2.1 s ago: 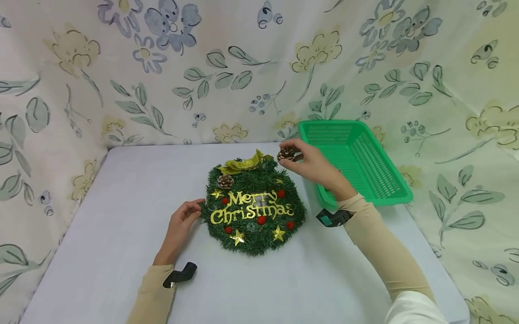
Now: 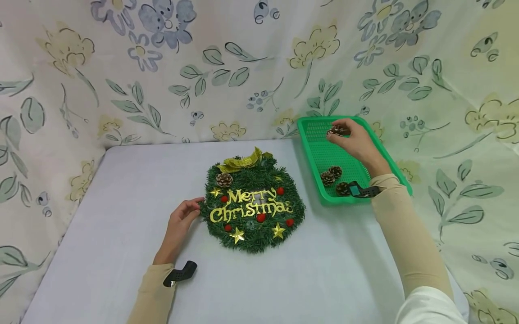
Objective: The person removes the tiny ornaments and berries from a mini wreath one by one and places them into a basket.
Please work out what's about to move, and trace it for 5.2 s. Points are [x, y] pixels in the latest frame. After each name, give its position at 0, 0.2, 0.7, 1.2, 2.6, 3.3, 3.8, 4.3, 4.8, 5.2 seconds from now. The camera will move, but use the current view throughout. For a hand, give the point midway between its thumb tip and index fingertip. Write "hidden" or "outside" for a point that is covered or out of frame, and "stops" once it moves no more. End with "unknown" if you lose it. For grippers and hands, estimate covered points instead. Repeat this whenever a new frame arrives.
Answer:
white-tipped pine cone: [337, 131] [339, 133] [339, 135] [337, 138] [318, 166] stops
right hand: [331, 129] [331, 130] [331, 133] [329, 137] [325, 146] [322, 140] [313, 133] [300, 129] [286, 126] [275, 129]

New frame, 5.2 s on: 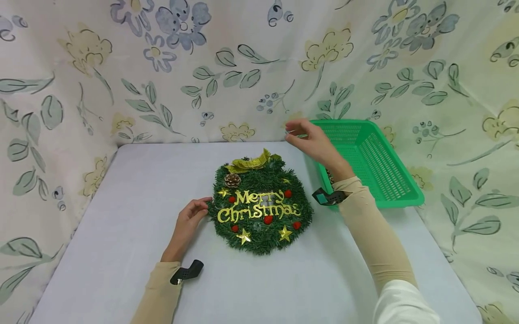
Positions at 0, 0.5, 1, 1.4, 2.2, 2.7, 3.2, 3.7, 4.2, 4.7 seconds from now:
right hand: [285, 131] [275, 132] [262, 133] [250, 135] [238, 144] [232, 149] [229, 153] [223, 161] [219, 168] [217, 174]

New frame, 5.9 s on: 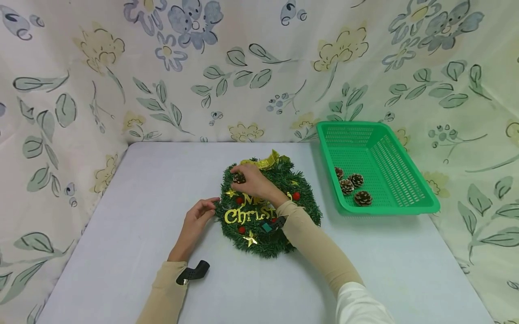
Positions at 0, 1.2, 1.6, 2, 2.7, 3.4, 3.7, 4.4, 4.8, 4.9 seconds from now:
white-tipped pine cone: [238, 178] [236, 180] [236, 179] [240, 176] [251, 173] [269, 172] [277, 170] [292, 163] [306, 160] [309, 159]
right hand: [229, 179] [231, 183] [230, 179] [230, 178] [243, 174] [260, 173] [269, 171] [285, 164] [300, 160] [303, 159]

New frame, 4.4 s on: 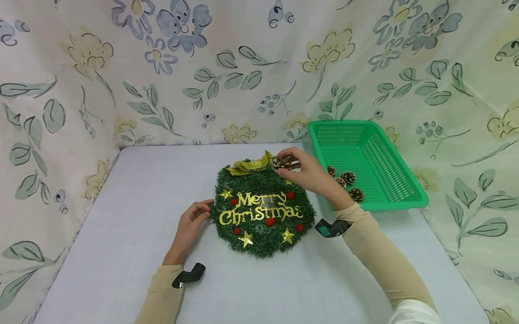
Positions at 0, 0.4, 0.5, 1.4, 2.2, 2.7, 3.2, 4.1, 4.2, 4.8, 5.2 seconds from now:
white-tipped pine cone: [284, 162] [297, 159] [300, 158] [323, 156] [336, 152] [342, 152] [347, 151] [350, 153] [349, 153] [330, 164] [330, 164]
right hand: [277, 164] [291, 160] [294, 159] [319, 156] [332, 152] [339, 151] [344, 149] [345, 151] [345, 151] [344, 151] [339, 150]

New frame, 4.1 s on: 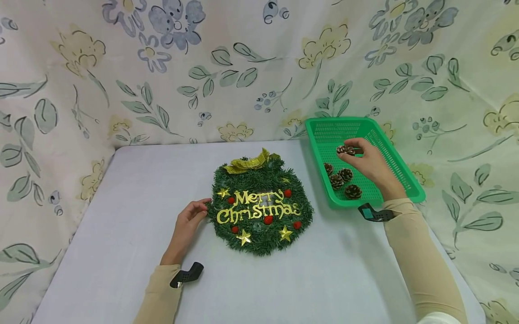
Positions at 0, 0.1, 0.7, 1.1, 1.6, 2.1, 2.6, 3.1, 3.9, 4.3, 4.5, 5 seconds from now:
white-tipped pine cone: [346, 150] [346, 150] [327, 162] stops
right hand: [342, 148] [342, 148] [340, 148] [336, 147] [328, 150] [317, 158] [311, 172] [306, 186] [301, 207] [299, 213] [299, 214] [298, 221]

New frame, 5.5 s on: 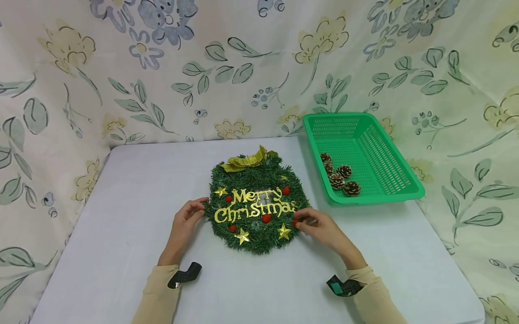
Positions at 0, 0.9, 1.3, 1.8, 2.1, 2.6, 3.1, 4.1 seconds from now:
small red berry: [296, 222] [296, 224] [296, 224] [296, 219] [297, 218] [297, 218] [297, 217] [289, 204]
right hand: [296, 223] [296, 225] [295, 227] [295, 223] [295, 223] [294, 224] [294, 221] [286, 207]

